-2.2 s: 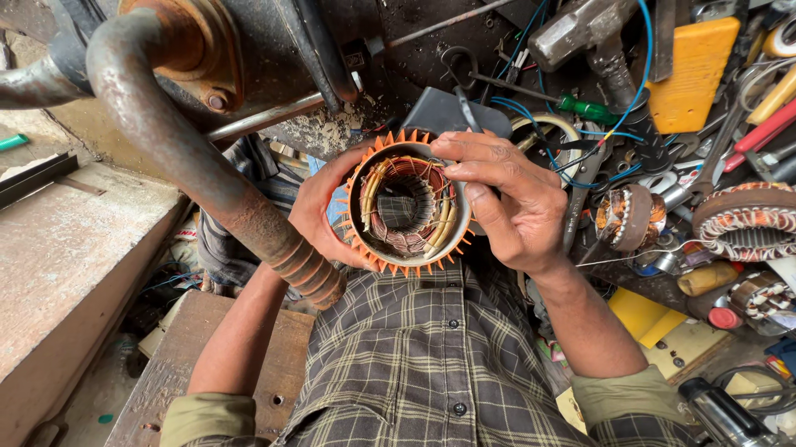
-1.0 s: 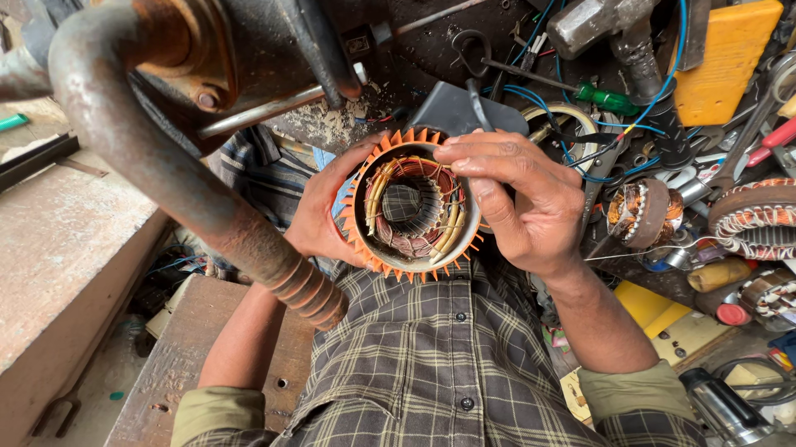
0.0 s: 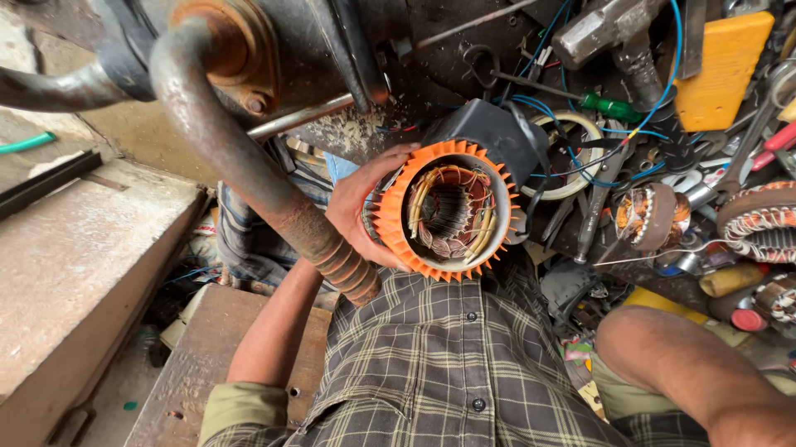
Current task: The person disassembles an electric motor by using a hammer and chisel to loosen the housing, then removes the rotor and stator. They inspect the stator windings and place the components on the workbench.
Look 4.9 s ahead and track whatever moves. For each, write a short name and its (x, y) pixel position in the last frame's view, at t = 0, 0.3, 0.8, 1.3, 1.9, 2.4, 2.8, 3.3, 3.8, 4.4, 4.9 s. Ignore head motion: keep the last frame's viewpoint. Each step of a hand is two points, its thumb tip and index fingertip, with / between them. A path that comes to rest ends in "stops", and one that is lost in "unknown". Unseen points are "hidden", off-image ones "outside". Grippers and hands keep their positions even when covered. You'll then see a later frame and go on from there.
orange finned motor housing with stator: (445, 209) (461, 183) (446, 177) (452, 177) (443, 197) (441, 201) (446, 205) (440, 205) (441, 205) (438, 195) (437, 193)
white cylindrical capacitor: (516, 223) (530, 216) (513, 202) (519, 198) (518, 210) (517, 220) (517, 229) (510, 232) hidden hidden hidden
left hand: (408, 265)/(404, 152) (427, 250)/(416, 143) (416, 246)/(402, 139) (418, 247)/(406, 140) (418, 253)/(408, 149) (414, 258)/(407, 151) (415, 249)/(413, 151) (404, 261)/(405, 156) (411, 252)/(408, 155) (409, 262)/(403, 142) (412, 262)/(403, 143)
right hand: (600, 252)/(602, 230) (618, 293)/(621, 271) (621, 357)/(628, 333) (623, 426)/(636, 397) (427, 237)/(426, 194) (460, 215)/(452, 203) (584, 197)/(588, 145) (597, 225)/(606, 185) (458, 248)/(465, 202) (444, 239)/(446, 211) (459, 224)/(456, 200)

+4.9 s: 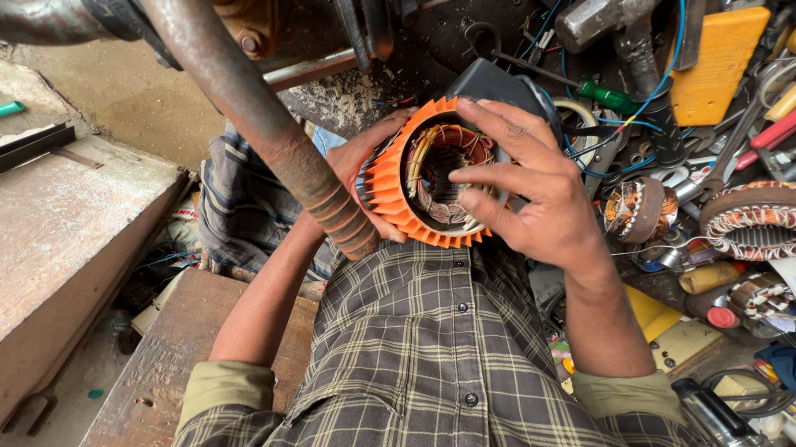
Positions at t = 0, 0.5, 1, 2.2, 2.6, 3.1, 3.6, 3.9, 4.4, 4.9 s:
orange finned motor housing with stator: (435, 173) (439, 178) (443, 184) (446, 195) (452, 205) (479, 212) (485, 198) (488, 179) (497, 194) (533, 216)
white cylindrical capacitor: hidden hidden (514, 214) (536, 21) (536, 78) stops
left hand: (406, 244)/(401, 120) (409, 236)/(407, 126) (399, 243)/(408, 132) (401, 247)/(415, 128) (406, 253)/(430, 141) (421, 207)/(441, 179) (438, 219)/(454, 141) (441, 228)/(448, 120) (445, 237)/(440, 138) (416, 221)/(416, 158)
right hand: (458, 204)/(456, 179) (450, 223)/(460, 203) (544, 177)/(567, 151) (612, 109)/(640, 82) (526, 179)/(510, 149) (557, 225)/(533, 213) (576, 164)/(554, 132) (540, 200)/(556, 143) (496, 248)/(566, 189) (513, 278)/(636, 242)

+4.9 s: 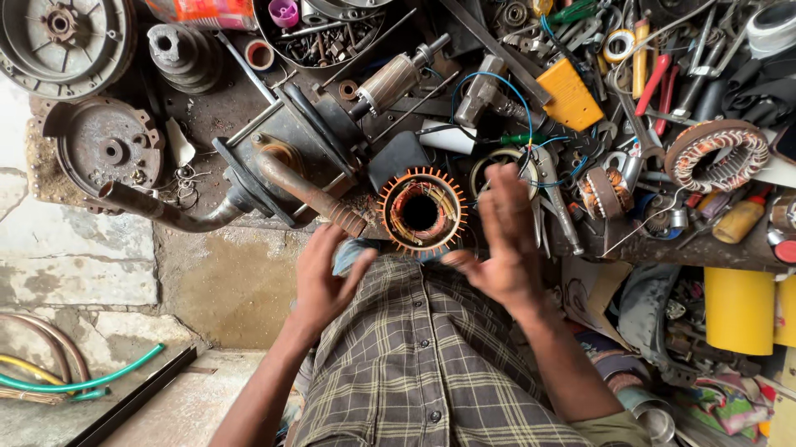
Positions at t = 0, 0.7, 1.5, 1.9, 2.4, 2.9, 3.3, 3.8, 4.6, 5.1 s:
orange finned motor housing with stator: (422, 210) (419, 217) (412, 222) (414, 229) (399, 223) (400, 223) (407, 223) (415, 227) (421, 229) (422, 232)
left hand: (380, 258)/(356, 218) (431, 267)/(364, 193) (430, 275)/(378, 205) (428, 280)/(376, 210) (417, 271)/(375, 199) (416, 275)/(368, 204) (420, 278)/(369, 204) (417, 280)/(373, 202) (423, 282)/(378, 205) (424, 285)/(378, 207)
right hand: (448, 259)/(489, 189) (434, 262)/(472, 194) (429, 278)/(455, 198) (425, 280)/(454, 205) (415, 276)/(451, 197) (413, 278)/(448, 198) (416, 277)/(451, 200) (424, 278)/(459, 209) (429, 280)/(457, 218) (432, 282)/(456, 220)

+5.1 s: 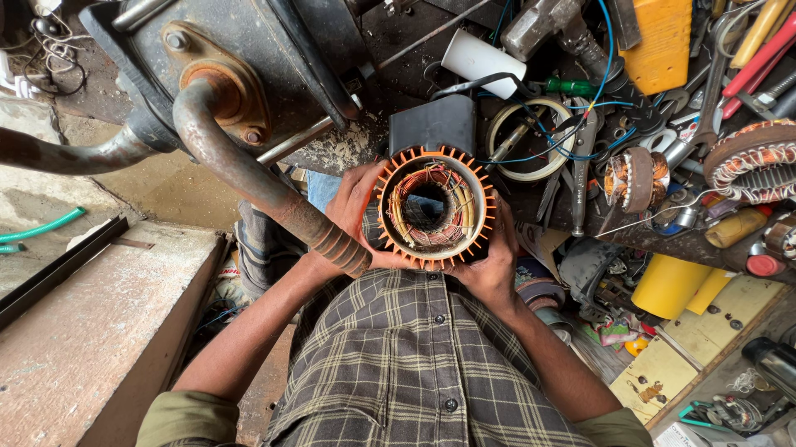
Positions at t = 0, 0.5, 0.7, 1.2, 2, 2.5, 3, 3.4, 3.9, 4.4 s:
orange finned motor housing with stator: (432, 205) (433, 203) (432, 203) (429, 203) (440, 184) (447, 183) (430, 172) stops
left hand: (419, 269)/(385, 163) (419, 266)/(385, 160) (418, 268)/(385, 160) (419, 266)/(384, 159) (419, 244)/(397, 148) (424, 239)/(398, 143) (349, 330)/(371, 269) (327, 356)/(352, 316) (393, 331)/(393, 300) (500, 343)/(490, 308)
right hand: (429, 266)/(474, 197) (428, 266)/(475, 194) (427, 266)/(478, 190) (428, 267)/(481, 187) (460, 249)/(498, 162) (476, 234)/(504, 155) (399, 287)/(416, 251) (302, 327)/(322, 295) (349, 332)/(356, 289) (459, 400)/(442, 373)

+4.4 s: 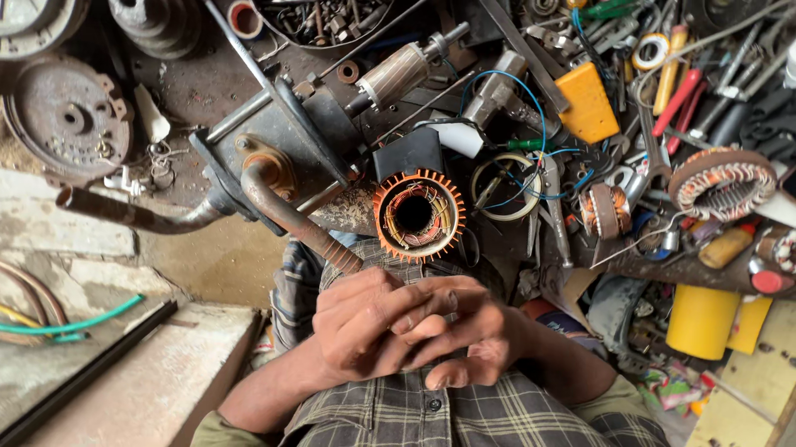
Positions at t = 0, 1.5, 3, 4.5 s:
grey pump assembly with bent pipes and rotor: (280, 155) (225, 168) (179, 86) (162, 82)
left hand: (442, 315)/(424, 282) (94, 217)/(121, 236) outside/(3, 38) (362, 243)/(324, 178)
right hand: (431, 381)/(416, 358) (154, 285)/(185, 250) (117, 198)/(140, 164) (458, 237)/(468, 151)

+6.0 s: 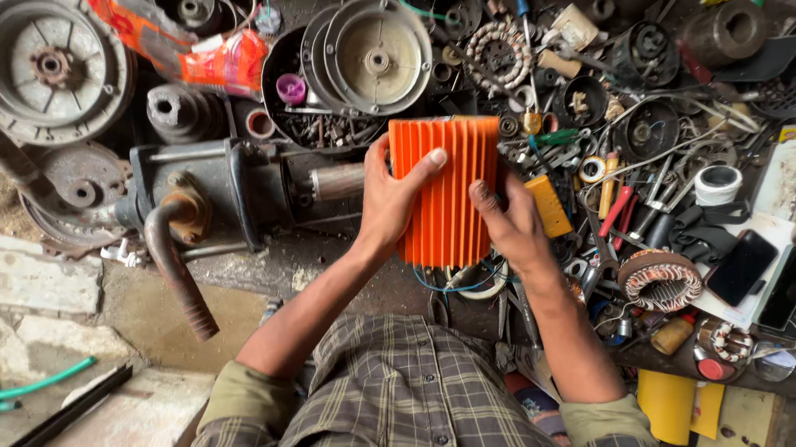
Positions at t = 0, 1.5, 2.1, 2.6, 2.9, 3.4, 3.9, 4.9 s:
orange finned motor housing with stator: (444, 190) (435, 184) (433, 188) (434, 187) (435, 186) (431, 193) (430, 249) (402, 297)
left hand: (437, 157)/(396, 133) (423, 145)/(387, 124) (421, 146)/(388, 128) (421, 146)/(388, 128) (421, 145)/(389, 127) (428, 152)/(397, 129) (424, 221)/(380, 180) (400, 361)/(357, 268)
right hand: (475, 187)/(469, 163) (462, 179)/(459, 158) (462, 179)/(462, 157) (464, 179)/(462, 157) (465, 179)/(463, 151) (470, 185)/(468, 170) (460, 246)/(451, 201) (426, 351)/(447, 258)

